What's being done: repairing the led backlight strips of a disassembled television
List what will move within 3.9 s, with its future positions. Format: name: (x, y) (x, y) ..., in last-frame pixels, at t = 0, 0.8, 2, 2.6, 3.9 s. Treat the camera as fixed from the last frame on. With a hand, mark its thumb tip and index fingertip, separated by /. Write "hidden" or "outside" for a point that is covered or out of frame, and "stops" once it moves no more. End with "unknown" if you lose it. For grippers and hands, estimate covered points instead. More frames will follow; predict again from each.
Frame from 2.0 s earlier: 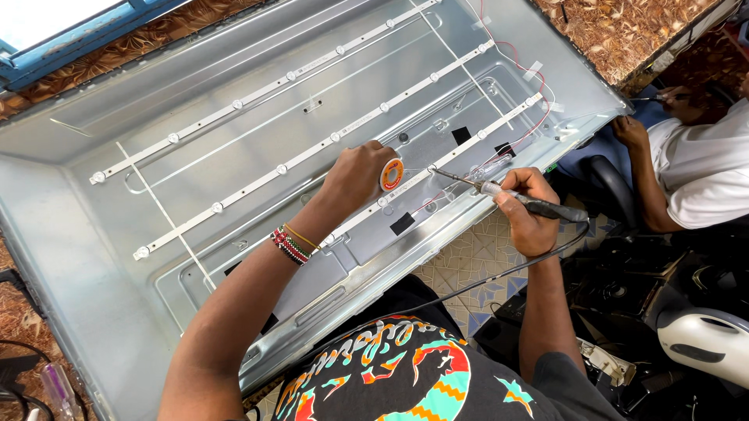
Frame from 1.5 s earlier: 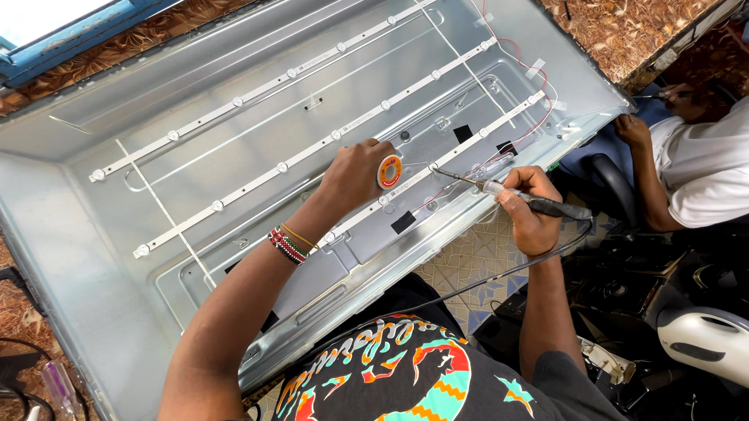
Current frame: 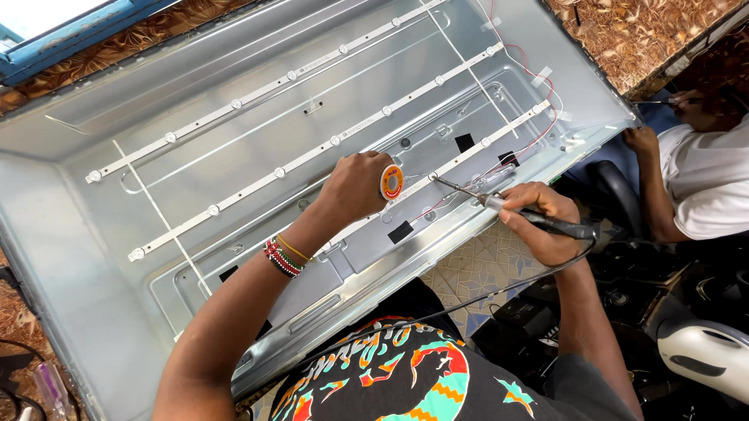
soldering iron with black handle: (513, 210) (523, 191) (516, 201) (517, 202) (519, 196)
solder wire spool with orange label: (391, 182) (390, 182) (396, 184) (398, 185) (398, 207)
left hand: (392, 196)/(390, 174) (391, 195)/(390, 172) (392, 197)/(393, 178) (394, 197)/(395, 178) (403, 214)/(415, 195)
right hand: (504, 210)/(510, 205) (522, 176)/(522, 186) (524, 183)/(520, 206) (526, 185)/(525, 205) (530, 174)/(524, 198)

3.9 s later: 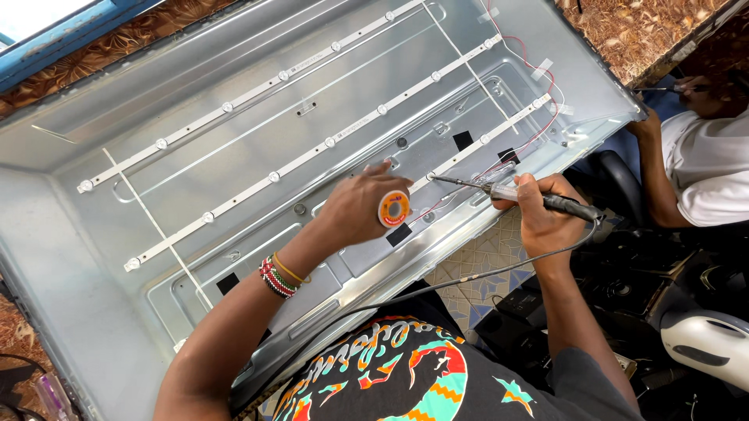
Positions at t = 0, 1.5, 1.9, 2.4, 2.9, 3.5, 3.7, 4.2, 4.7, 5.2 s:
soldering iron with black handle: (517, 196) (518, 199) (513, 205) (504, 220) (498, 224) (504, 219) (504, 221) (505, 221) (503, 223) (497, 227)
right hand: (528, 173)/(522, 198) (509, 189)/(520, 192) (500, 202)/(513, 196) (486, 225)/(489, 211) (486, 235)/(485, 219) (493, 226)/(495, 211) (495, 227)/(496, 212) (494, 225)/(496, 214) (495, 228)/(494, 214) (487, 229)/(487, 218)

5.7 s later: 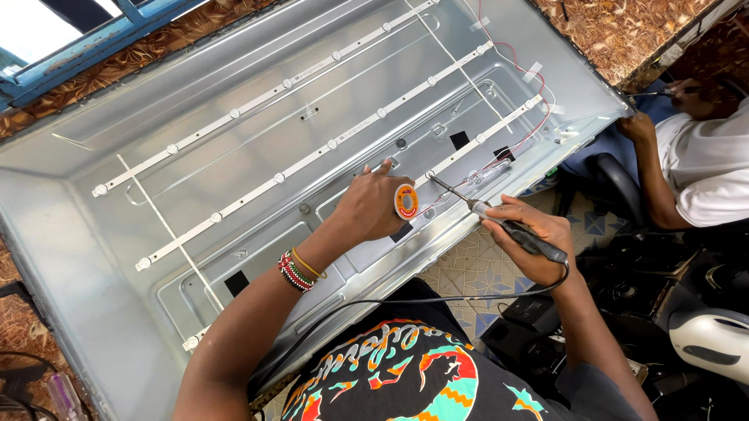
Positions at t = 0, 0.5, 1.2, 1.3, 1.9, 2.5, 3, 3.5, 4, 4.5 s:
solder wire spool with orange label: (406, 201) (399, 187) (400, 183) (400, 183) (400, 182) (399, 182) (398, 198) (399, 186) stops
left hand: (405, 215)/(411, 189) (397, 198)/(395, 180) (393, 196)/(394, 177) (393, 196)/(394, 176) (394, 196)/(396, 177) (395, 197)/(395, 176) (398, 209)/(406, 188) (398, 199)/(397, 179) stops

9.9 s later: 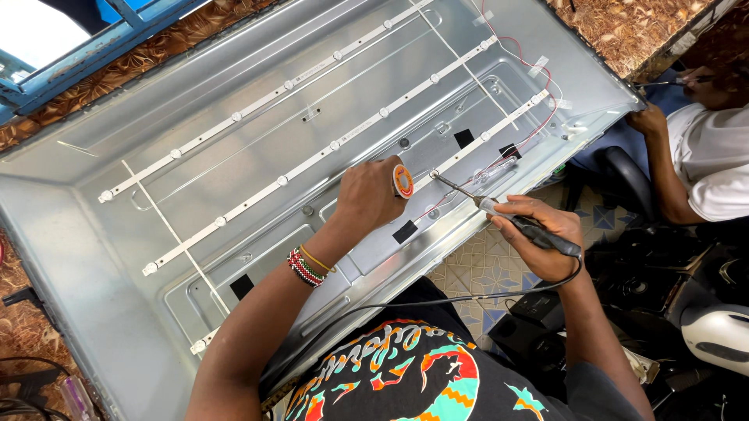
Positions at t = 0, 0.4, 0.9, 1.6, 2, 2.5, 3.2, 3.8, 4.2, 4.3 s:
solder wire spool with orange label: (403, 180) (398, 179) (387, 157) hidden hidden hidden (378, 155) stops
left hand: (400, 195)/(397, 175) (398, 193)/(394, 172) (401, 164)/(392, 132) (423, 173)/(429, 171) (418, 179)/(423, 176) (422, 176)/(424, 170) (421, 174)/(413, 168) (462, 311)/(460, 312) (424, 184)/(424, 177) (429, 182)/(426, 175)

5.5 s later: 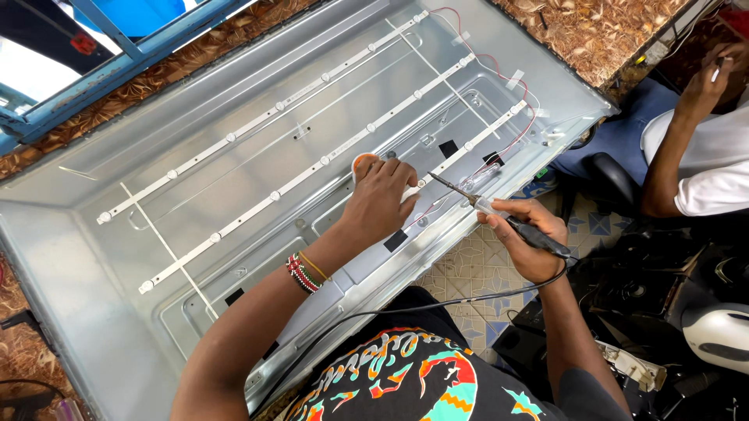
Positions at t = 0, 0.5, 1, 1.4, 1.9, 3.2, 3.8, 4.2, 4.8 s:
solder wire spool with orange label: (366, 167) (366, 167) (366, 167) (366, 167) (369, 170) (381, 176) stops
left hand: (417, 195)/(410, 187) (413, 200)/(413, 198) (409, 202)/(411, 194) (461, 300)/(445, 299) (379, 190)/(363, 153) (396, 185)/(392, 170) (400, 189)/(386, 185) stops
right hand: (486, 216)/(490, 204) (484, 214)/(488, 204) (486, 216)/(489, 205) (487, 216)/(490, 205) (483, 222)/(483, 211) stops

